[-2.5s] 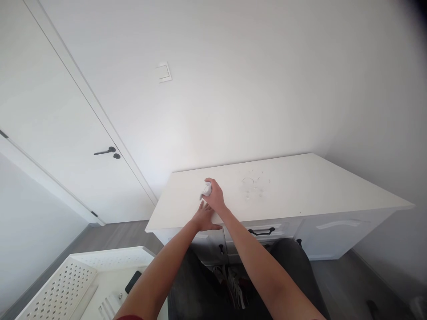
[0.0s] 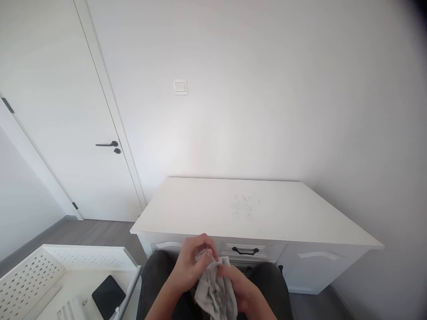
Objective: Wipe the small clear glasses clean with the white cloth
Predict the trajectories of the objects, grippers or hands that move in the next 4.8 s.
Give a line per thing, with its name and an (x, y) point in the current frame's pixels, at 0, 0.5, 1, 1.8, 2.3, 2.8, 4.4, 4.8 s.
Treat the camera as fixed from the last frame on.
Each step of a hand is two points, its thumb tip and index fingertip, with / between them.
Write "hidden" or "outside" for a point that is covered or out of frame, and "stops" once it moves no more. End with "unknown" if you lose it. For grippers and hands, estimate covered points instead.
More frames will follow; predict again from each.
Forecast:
white cloth: (216, 289) (202, 278) (206, 288) (231, 308) (210, 300) (219, 259) hidden (267, 299)
small clear stemmed glass: (202, 258) (194, 251) (199, 255) (230, 277) (204, 267) (189, 259) (226, 258) (228, 262)
left hand: (213, 246)/(214, 253) (201, 244)/(203, 246) (215, 251)/(214, 258) (242, 270)/(247, 274) (219, 264)/(221, 272) (186, 257)/(189, 254) (223, 243)/(225, 246) (225, 241)/(229, 247)
right hand: (211, 271)/(206, 275) (199, 280)/(197, 252) (191, 290)/(194, 289) (221, 297)/(216, 283) (200, 297)/(202, 292) (220, 236)/(209, 245) unknown

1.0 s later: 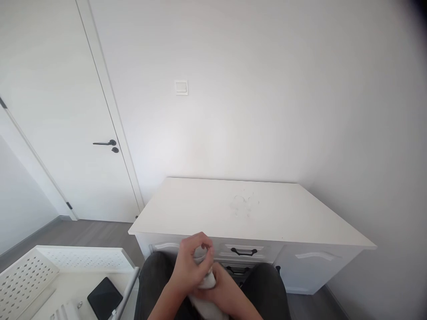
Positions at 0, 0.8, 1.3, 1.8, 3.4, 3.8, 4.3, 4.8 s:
white cloth: (207, 289) (233, 309) (212, 301) (221, 260) hidden (269, 299) (255, 260) (271, 222)
small clear stemmed glass: (202, 256) (233, 277) (207, 268) (192, 260) (229, 258) (231, 262) (215, 240) (215, 191)
left hand: (217, 252)/(217, 259) (245, 271)/(250, 274) (223, 265)/(224, 272) (189, 258)/(192, 255) (226, 243)/(228, 247) (227, 242)/(231, 248) (217, 234)/(204, 220) (220, 192)/(212, 185)
right hand: (193, 291)/(195, 290) (223, 298)/(218, 284) (203, 298)/(204, 293) (221, 237)/(211, 246) unknown

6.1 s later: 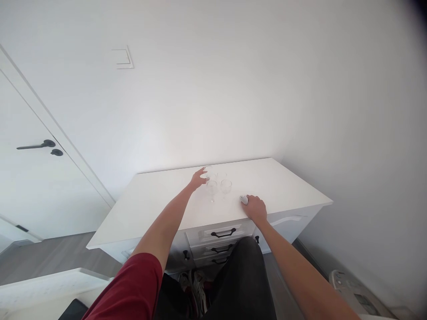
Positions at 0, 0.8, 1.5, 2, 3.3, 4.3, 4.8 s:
small clear stemmed glass: (207, 177) (167, 181) stops
small clear stemmed glass: (212, 189) (212, 187) (213, 185) (170, 184) (154, 184) stops
small clear stemmed glass: (226, 188) (226, 188) (226, 188) (226, 188) (226, 188) (225, 186) (192, 196)
left hand: (210, 177)/(206, 168) (212, 203)/(215, 194) (213, 198)/(215, 192) (182, 196)/(178, 189) (169, 191)/(160, 188) (225, 201)/(225, 194) (193, 211)/(193, 204)

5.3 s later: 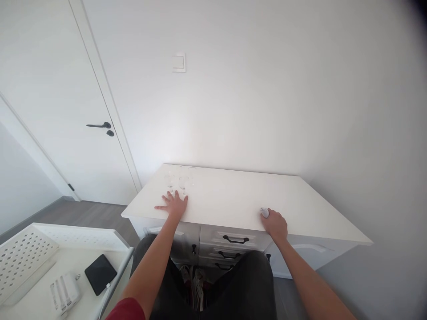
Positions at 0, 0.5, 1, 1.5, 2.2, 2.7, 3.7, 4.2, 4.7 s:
white cloth: (265, 212) (264, 213) (265, 213) (264, 212) (264, 212) (264, 212) (263, 212) (223, 190) (235, 185)
small clear stemmed glass: (181, 184) (182, 184) (183, 183) (183, 183) (187, 183) (193, 185) (227, 196) stops
left hand: (185, 195)/(176, 191) (186, 194)/(174, 191) (185, 199)/(174, 194) (193, 200)/(190, 193) (196, 200)/(192, 193) (200, 205)/(198, 196) (227, 233)/(228, 208) stops
right hand: (264, 214)/(266, 217) (264, 214)/(265, 218) (264, 213)/(265, 218) (264, 214)/(266, 217) (264, 213)/(265, 217) (264, 213)/(266, 218) (260, 212)/(262, 211) (223, 192)/(226, 188) (236, 184)/(238, 185)

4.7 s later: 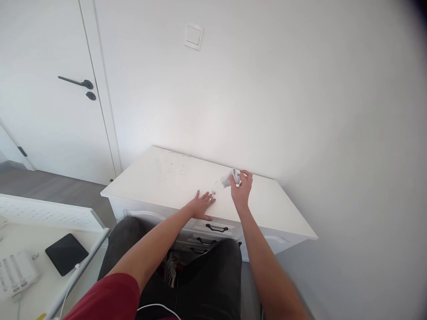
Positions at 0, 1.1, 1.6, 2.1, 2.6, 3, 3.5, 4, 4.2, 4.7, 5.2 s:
white cloth: (231, 179) (226, 213) (236, 211) (246, 209) (214, 192) (240, 190) (241, 191) (213, 187) (216, 186) (212, 187) (211, 191)
small clear stemmed glass: (218, 187) (219, 188) (218, 189) (216, 190) (213, 190) (216, 189) (216, 189) (212, 190) (215, 189) (211, 190) (210, 192)
left hand: (213, 222)/(217, 200) (214, 221)/(217, 200) (211, 202)/(212, 202) stops
right hand: (232, 178)/(234, 180) (229, 213)/(228, 210) unknown

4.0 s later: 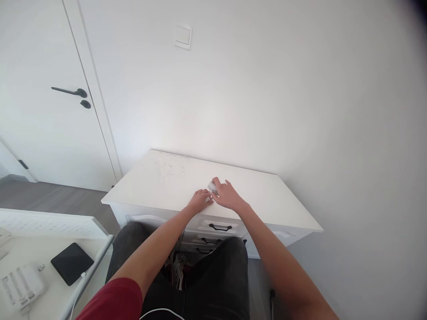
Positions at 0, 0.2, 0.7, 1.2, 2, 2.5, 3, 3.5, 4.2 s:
white cloth: (213, 188) (216, 186) (212, 188) (211, 192) (208, 188) (205, 189) (202, 191) (201, 186) (207, 190)
small clear stemmed glass: (213, 190) (215, 190) (212, 191) (211, 193) (207, 190) (203, 192) (202, 194) (204, 193) (205, 191)
left hand: (212, 202)/(211, 201) (212, 202)/(211, 201) (212, 202)/(210, 200) (212, 201)/(210, 199) (209, 197)/(208, 194) stops
right hand: (214, 194)/(211, 188) (220, 184)/(215, 181) (216, 192)/(212, 187) (215, 194)/(210, 192) (209, 186)/(203, 184) (208, 198)/(195, 197) (210, 198)/(199, 199) (206, 190)/(204, 191) (206, 194)/(204, 194)

